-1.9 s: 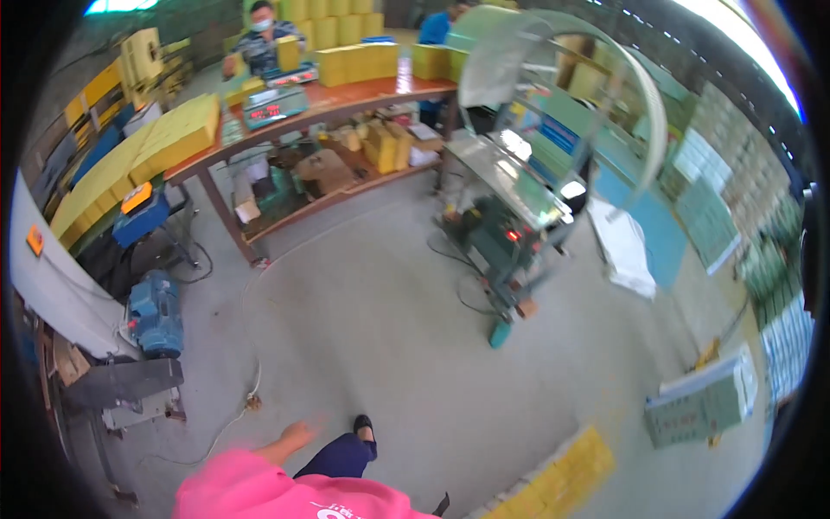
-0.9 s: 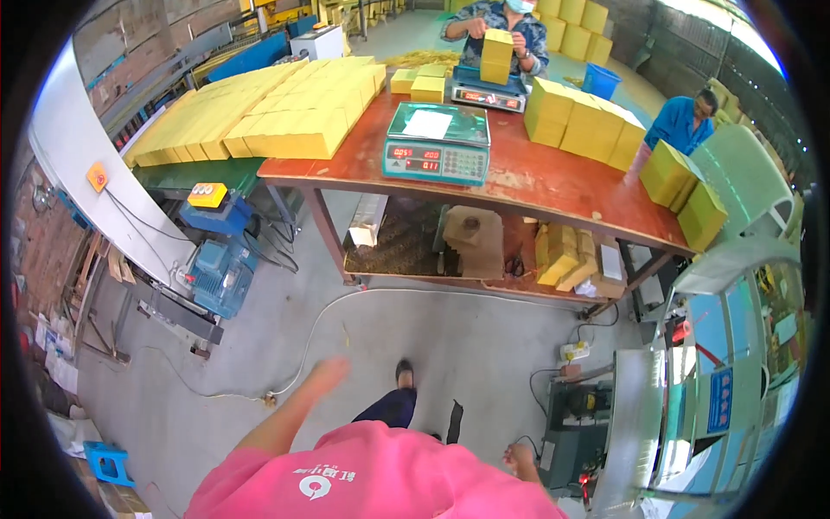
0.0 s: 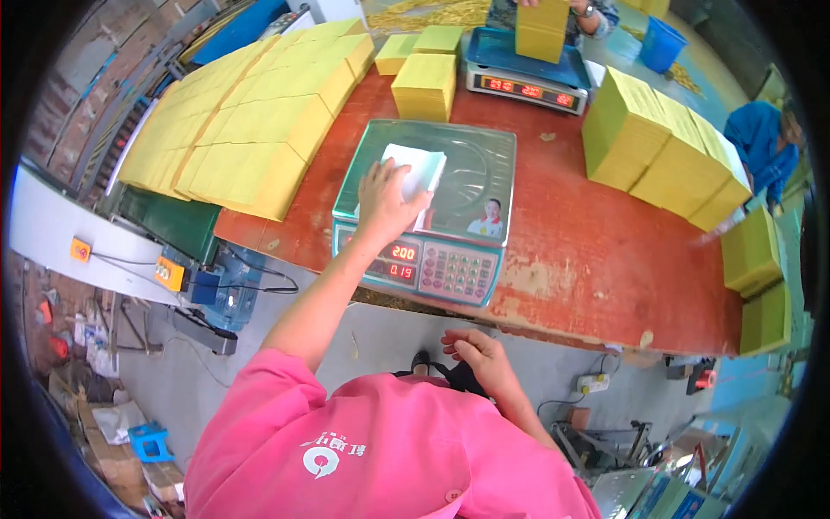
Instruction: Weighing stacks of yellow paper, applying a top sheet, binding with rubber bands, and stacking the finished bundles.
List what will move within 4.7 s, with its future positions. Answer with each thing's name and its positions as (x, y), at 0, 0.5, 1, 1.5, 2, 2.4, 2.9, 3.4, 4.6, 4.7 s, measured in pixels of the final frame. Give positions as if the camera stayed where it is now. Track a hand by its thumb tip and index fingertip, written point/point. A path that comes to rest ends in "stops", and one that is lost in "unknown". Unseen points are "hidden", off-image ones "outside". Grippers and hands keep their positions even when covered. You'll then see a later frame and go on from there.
white paper sheet: (415, 173) (409, 168) (398, 160) (397, 171) (392, 176) (387, 171) stops
white paper sheet: (419, 173) (412, 165) (405, 156) (407, 170) (400, 175) (394, 168) (395, 166) stops
left hand: (424, 195)/(404, 166) (416, 193)/(405, 180) (414, 188)/(399, 169) (398, 185)/(397, 174) (384, 185)/(392, 180) (397, 186)/(395, 186) (398, 188)/(393, 186) (399, 190)/(391, 186) stops
right hand: (461, 342)/(450, 334) (438, 175)/(428, 171) (420, 169)/(409, 170) (416, 173)/(408, 173) (413, 181)/(408, 176) (409, 187)/(406, 176) (409, 185)/(407, 179) stops

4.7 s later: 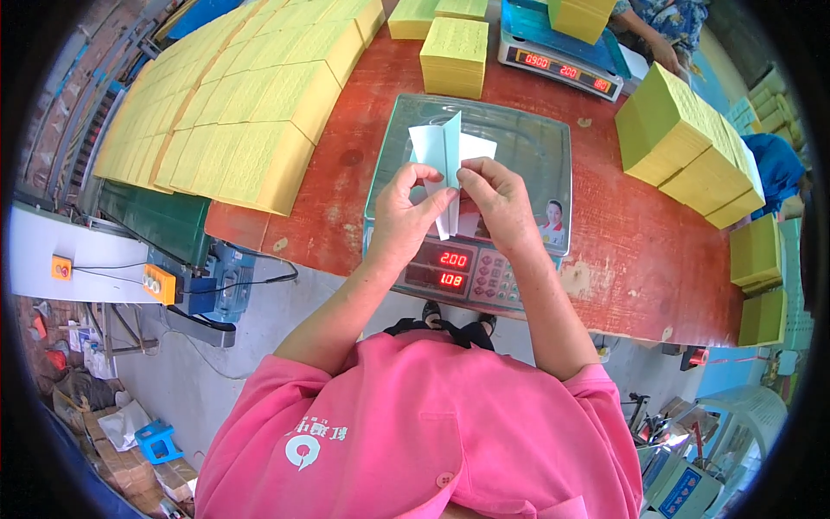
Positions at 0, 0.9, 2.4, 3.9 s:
white paper sheet: (429, 158) (428, 158) (427, 174) (657, 89)
white paper sheet: (451, 153) (450, 153) (466, 177) (643, 265)
left hand: (453, 193)/(439, 182) (454, 191)/(440, 182) (421, 196)/(405, 149) (644, 80)/(639, 71)
right hand: (463, 173)/(457, 172) (463, 174)/(454, 173) (470, 182)/(486, 191) (655, 271)/(658, 263)

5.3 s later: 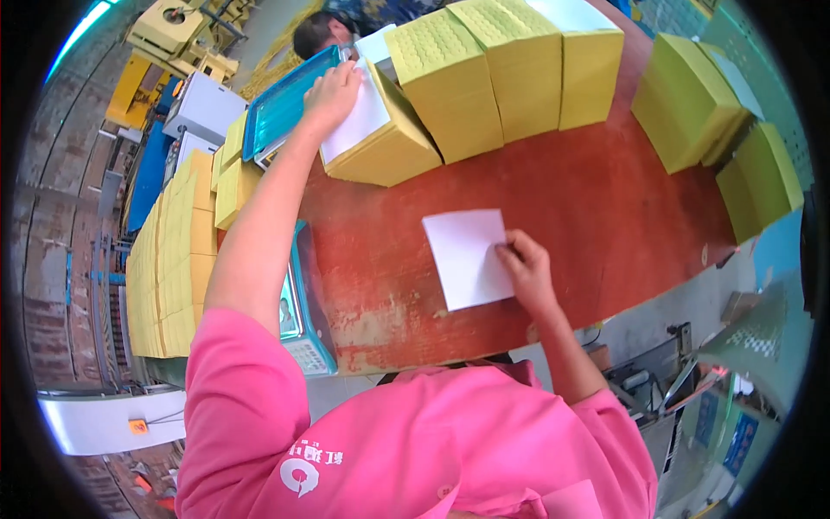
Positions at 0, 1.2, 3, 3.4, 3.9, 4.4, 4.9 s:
stack of yellow paper: (379, 134) hidden (408, 359) (373, 322) (527, 413) (618, 486) (614, 486)
white paper sheet: (355, 114) hidden (394, 331) hidden hidden hidden hidden
white paper sheet: (468, 257) (465, 281) (463, 376) (458, 363) (548, 484) outside (611, 514)
right hand: (499, 248)/(496, 244) (497, 278)/(493, 269) (479, 379)/(470, 358) (473, 364)/(464, 340) (560, 489)/(568, 470) outside (613, 515)/(617, 506)

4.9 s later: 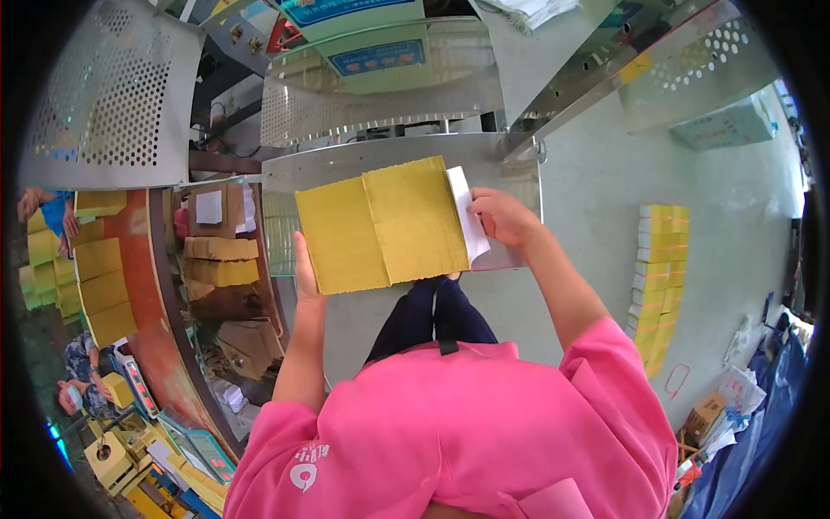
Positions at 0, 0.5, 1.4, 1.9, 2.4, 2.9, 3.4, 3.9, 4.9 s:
stack of yellow paper: (381, 226) (384, 228) (386, 231) (386, 230) (378, 197) (415, 147) (393, 162) (392, 244) (393, 243)
white paper sheet: (468, 215) (460, 189) hidden hidden (474, 166) (500, 183) (475, 157) (481, 229) (469, 205)
left hand: (296, 234)/(327, 217) (300, 230)/(331, 218) (298, 236)/(329, 225) (301, 233)/(331, 223) (322, 237)/(328, 219) (392, 216)/(379, 188) (352, 222)/(350, 204) (332, 235)/(338, 232) (323, 236)/(328, 232)
right hand: (470, 211)/(457, 204) (464, 209)/(463, 174) (460, 207)/(456, 196) (465, 197)/(459, 200) (482, 171)/(454, 169) (502, 162)/(493, 148) (483, 200)/(476, 175) (477, 223)/(466, 217) (471, 218)/(466, 221)

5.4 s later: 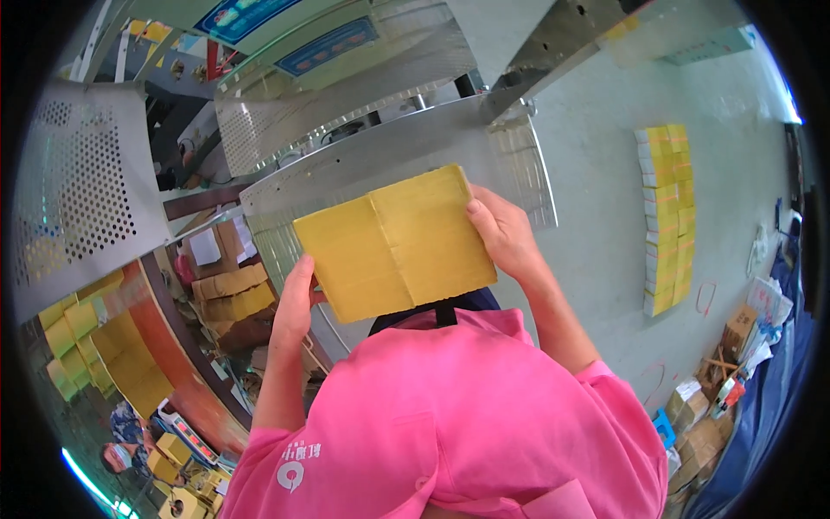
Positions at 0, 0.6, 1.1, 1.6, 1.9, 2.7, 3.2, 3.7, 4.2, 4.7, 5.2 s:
stack of yellow paper: (396, 244) (409, 245) (405, 247) (410, 243) (408, 242) (374, 102) (379, 103) (393, 100) (398, 97) (382, 152) (404, 196)
left hand: (303, 256)/(328, 250) (320, 251)/(337, 238) (297, 238)/(312, 207) (307, 233)/(323, 206) (324, 249)/(348, 229) (292, 129)/(310, 109) (312, 132)/(319, 110) (326, 128)/(339, 113) (333, 121)/(347, 109) (314, 191)/(335, 173) (331, 217)/(339, 214)
right hand: (475, 203)/(466, 190) (487, 207)/(476, 199) (492, 211)/(479, 193) (496, 208)/(483, 189) (488, 213)/(473, 195) (463, 68)/(446, 59) (462, 77)/(441, 65) (482, 77)/(459, 75) (475, 83)/(453, 82) (457, 125)/(441, 110) (503, 184)/(496, 173)

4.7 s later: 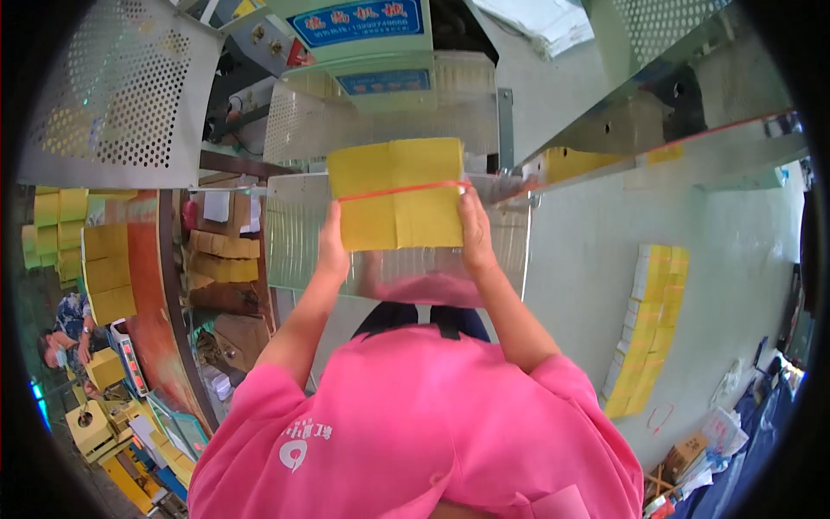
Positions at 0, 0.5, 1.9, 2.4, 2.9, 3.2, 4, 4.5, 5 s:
stack of yellow paper: (398, 195) (403, 236) (402, 244) (392, 223) (350, 265) (352, 248) (483, 364) (580, 408) (665, 358)
left hand: (332, 205)/(354, 196) (337, 230)/(345, 230) (337, 237)/(345, 201) (314, 230)/(312, 198) (278, 221)/(289, 186) (276, 216)/(285, 195) (459, 331)/(466, 320) (612, 373)/(606, 358) (690, 317)/(680, 322)
right hand: (465, 195)/(459, 176) (485, 256)/(483, 245) (478, 238)/(473, 226) (485, 255)/(483, 223) (320, 279)/(344, 206) (377, 242)/(393, 197) (522, 385)/(520, 370) (589, 422)/(583, 412) (663, 380)/(658, 374)

